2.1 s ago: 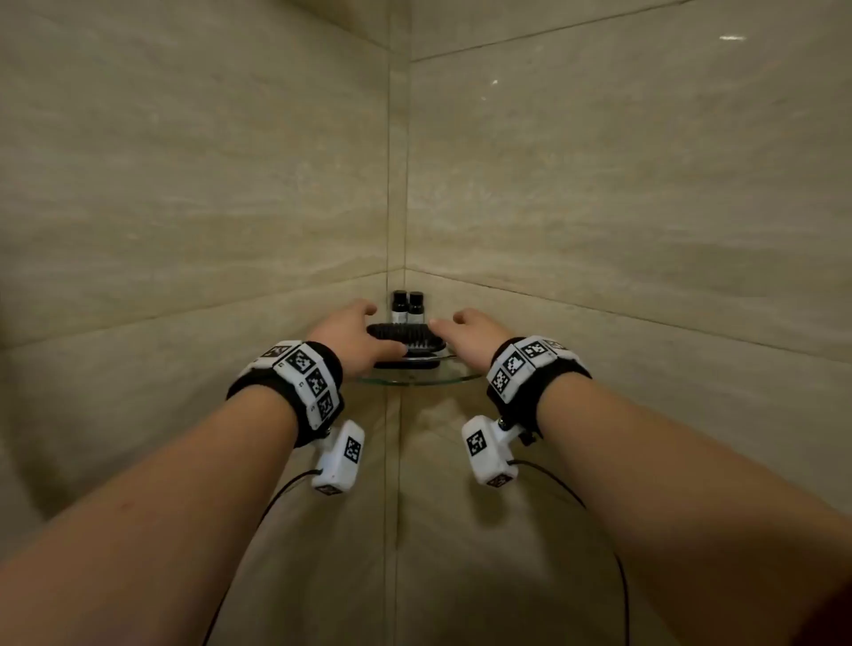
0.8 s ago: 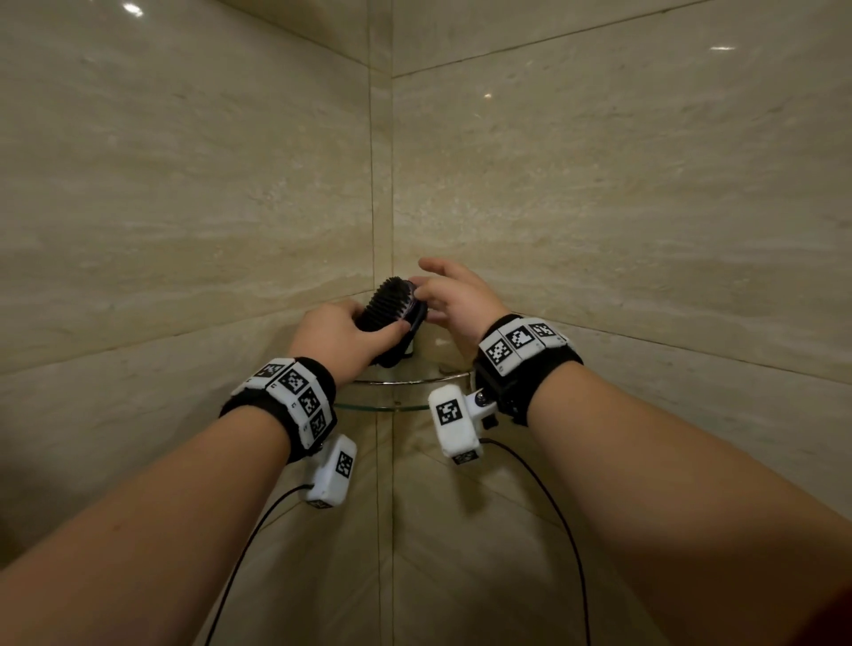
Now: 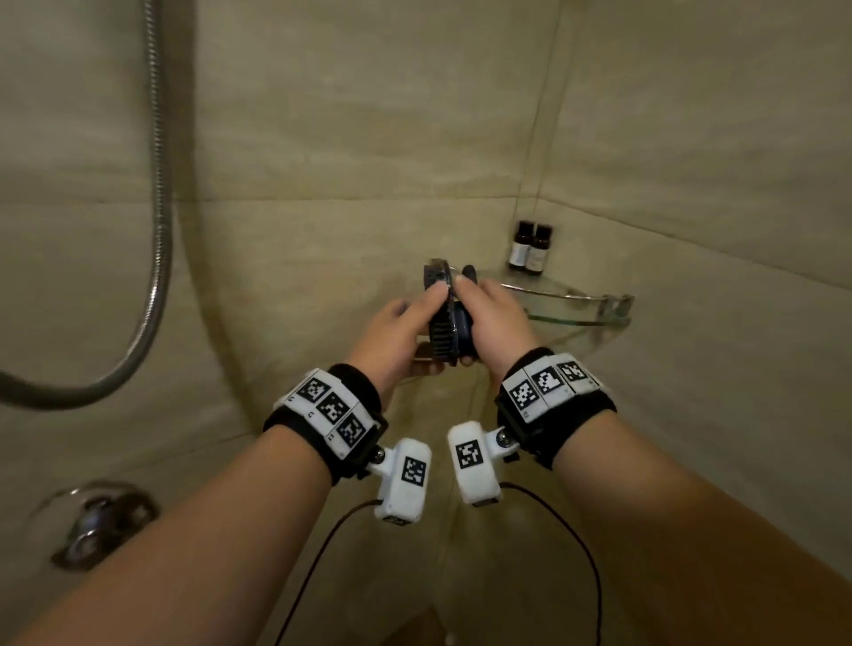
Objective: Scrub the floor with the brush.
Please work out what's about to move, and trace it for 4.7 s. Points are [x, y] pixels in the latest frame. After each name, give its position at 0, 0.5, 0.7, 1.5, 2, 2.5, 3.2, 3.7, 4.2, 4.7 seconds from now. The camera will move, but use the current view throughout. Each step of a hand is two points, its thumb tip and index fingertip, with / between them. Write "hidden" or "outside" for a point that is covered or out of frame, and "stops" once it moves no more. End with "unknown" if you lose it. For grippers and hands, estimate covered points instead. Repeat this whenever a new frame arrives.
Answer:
dark blue scrub brush: [450, 313] [352, 501] [276, 606] outside outside outside outside outside outside outside
left hand: [447, 286]/[446, 314] [243, 496]/[256, 514] outside unknown
right hand: [453, 273]/[446, 291] [341, 464]/[343, 501] [246, 579]/[251, 604] outside outside outside outside outside outside outside

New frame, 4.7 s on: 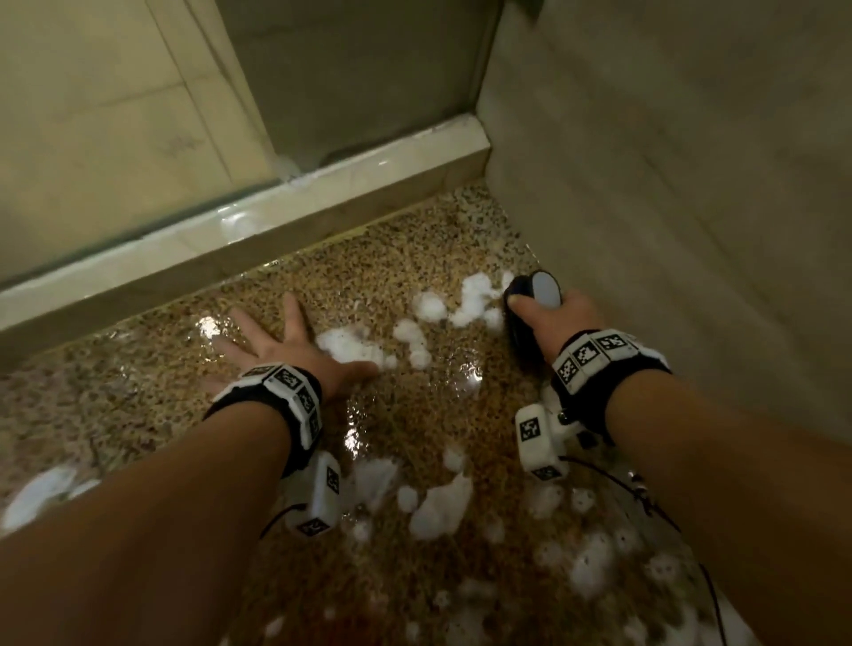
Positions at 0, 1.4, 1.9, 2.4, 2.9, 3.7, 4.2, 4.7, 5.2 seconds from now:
dark blue scrub brush: [535, 316] [399, 276] [543, 298] [540, 290] [458, 274] [496, 245] [440, 233] [485, 214] [375, 249]
left hand: [382, 363]/[290, 291] [379, 366]/[260, 300] [380, 366]/[262, 301] [379, 368]/[266, 302] [379, 369]/[265, 302] [378, 358]/[260, 294] [377, 343]/[256, 287] [376, 333]/[258, 286] [376, 332]/[253, 286]
right hand: [516, 295]/[547, 305] [379, 285]/[419, 267] [508, 292]/[557, 298] [520, 273]/[550, 273] [439, 288]/[478, 267] [472, 252]/[526, 242] [420, 246]/[460, 224] [463, 215]/[500, 206] [369, 267]/[397, 242]

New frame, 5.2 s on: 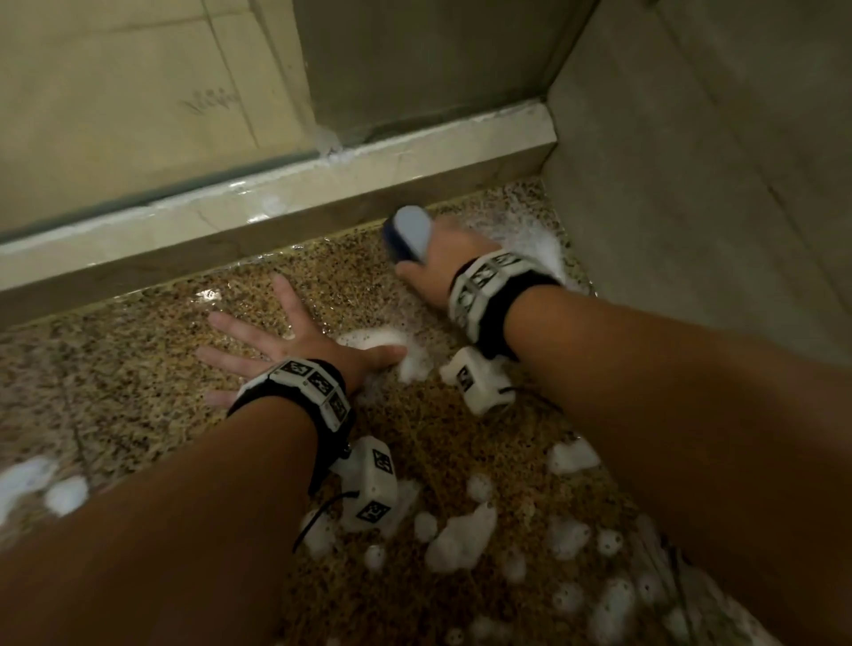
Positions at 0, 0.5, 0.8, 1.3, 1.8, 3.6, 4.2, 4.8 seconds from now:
dark blue scrub brush: [414, 242] [562, 243] [587, 292] [630, 384] [521, 324] [536, 207] [537, 203] [476, 226]
right hand: [406, 263]/[438, 236] [535, 255]/[577, 261] [561, 301]/[601, 329] [590, 386]/[638, 415] [502, 326]/[530, 314] [514, 221]/[543, 215] [510, 202]/[547, 190] [454, 240]/[498, 223]

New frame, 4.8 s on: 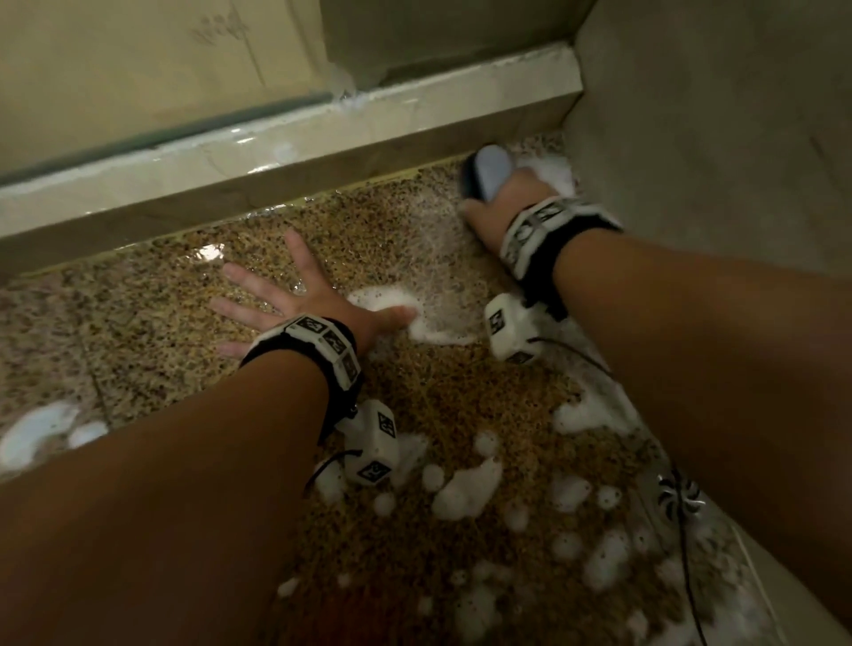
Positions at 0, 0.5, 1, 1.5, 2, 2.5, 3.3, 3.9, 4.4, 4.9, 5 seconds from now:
dark blue scrub brush: [491, 182] [506, 244] [417, 246] [498, 194] [471, 190] [383, 200] [346, 215] [523, 184] [440, 186] [518, 169] [559, 176]
left hand: [422, 307]/[289, 230] [421, 312]/[295, 233] [330, 341]/[185, 268] [328, 333]/[157, 281] stops
right hand: [469, 196]/[514, 180] [484, 263]/[532, 239] [401, 263]/[430, 258] [465, 208]/[503, 208] [440, 204]/[483, 193] [366, 224]/[391, 202] [333, 241]/[375, 216] [493, 192]/[518, 224] [416, 207]/[451, 185] [491, 185]/[533, 167] [526, 182]/[575, 182]

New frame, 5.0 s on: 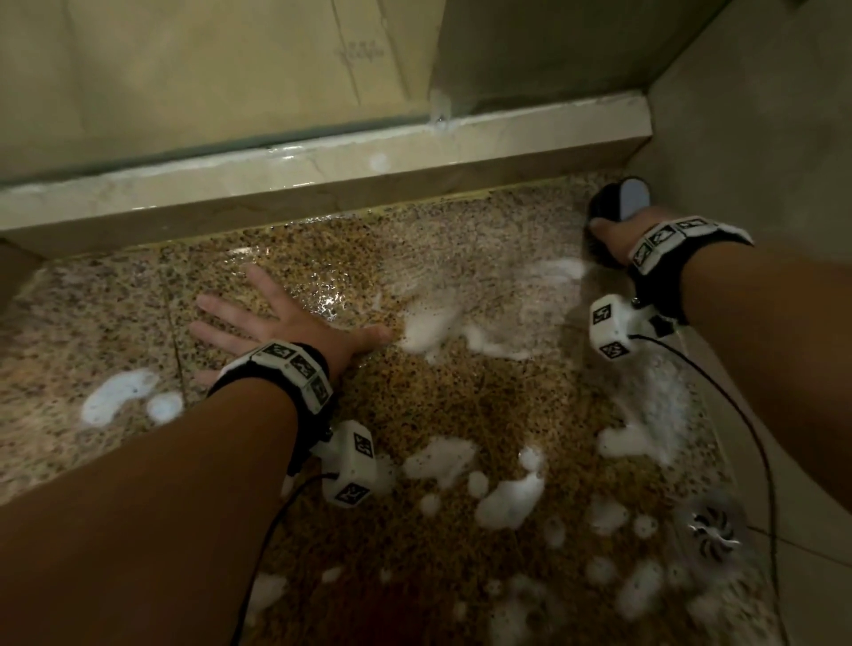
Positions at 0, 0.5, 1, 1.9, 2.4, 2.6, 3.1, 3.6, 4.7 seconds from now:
dark blue scrub brush: [622, 210] [455, 261] [662, 305] [535, 310] [694, 428] [593, 372] [644, 415] [610, 349] [431, 309]
left hand: [398, 327]/[249, 262] [401, 335]/[256, 265] [406, 329]/[260, 261] [451, 340]/[309, 304] [479, 355]/[335, 308] [482, 355]/[346, 330] [446, 341]/[339, 321] [473, 341]/[322, 303] [348, 403]/[219, 347]
right hand: [590, 213]/[635, 218] [445, 279]/[486, 259] [630, 306]/[666, 321] [521, 326]/[561, 318] [663, 418]/[697, 441] [574, 385]/[618, 385] [622, 422]/[651, 425] [591, 360]/[639, 352] [416, 331]/[460, 306]

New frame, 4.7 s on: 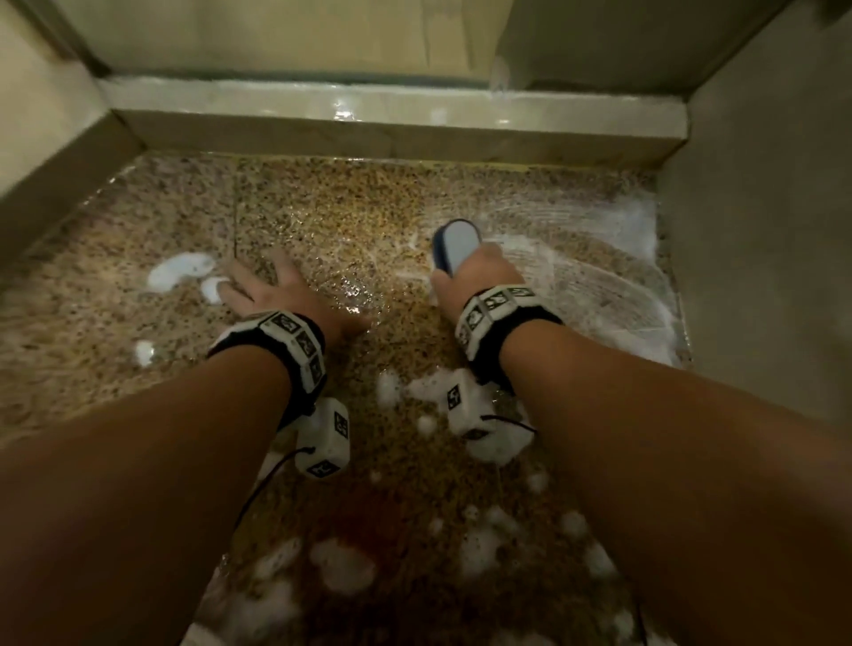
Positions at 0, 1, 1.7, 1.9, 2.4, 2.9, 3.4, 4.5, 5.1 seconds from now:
dark blue scrub brush: [459, 254] [586, 339] [633, 364] [658, 369] [560, 276] [411, 270] [496, 212] [369, 187] [618, 199]
left hand: [372, 319]/[273, 247] [388, 321]/[274, 239] [387, 322]/[274, 242] [389, 321]/[274, 241] [393, 309]/[272, 238] [390, 305]/[271, 237] [390, 301]/[268, 235] [390, 298]/[263, 235] [387, 292]/[260, 235]
right hand: [443, 269]/[485, 259] [558, 340]/[611, 351] [602, 358]/[643, 372] [622, 355]/[662, 375] [532, 282]/[580, 278] [404, 292]/[440, 272] [472, 219]/[517, 216] [368, 204]/[400, 185] [591, 198]/[635, 210]

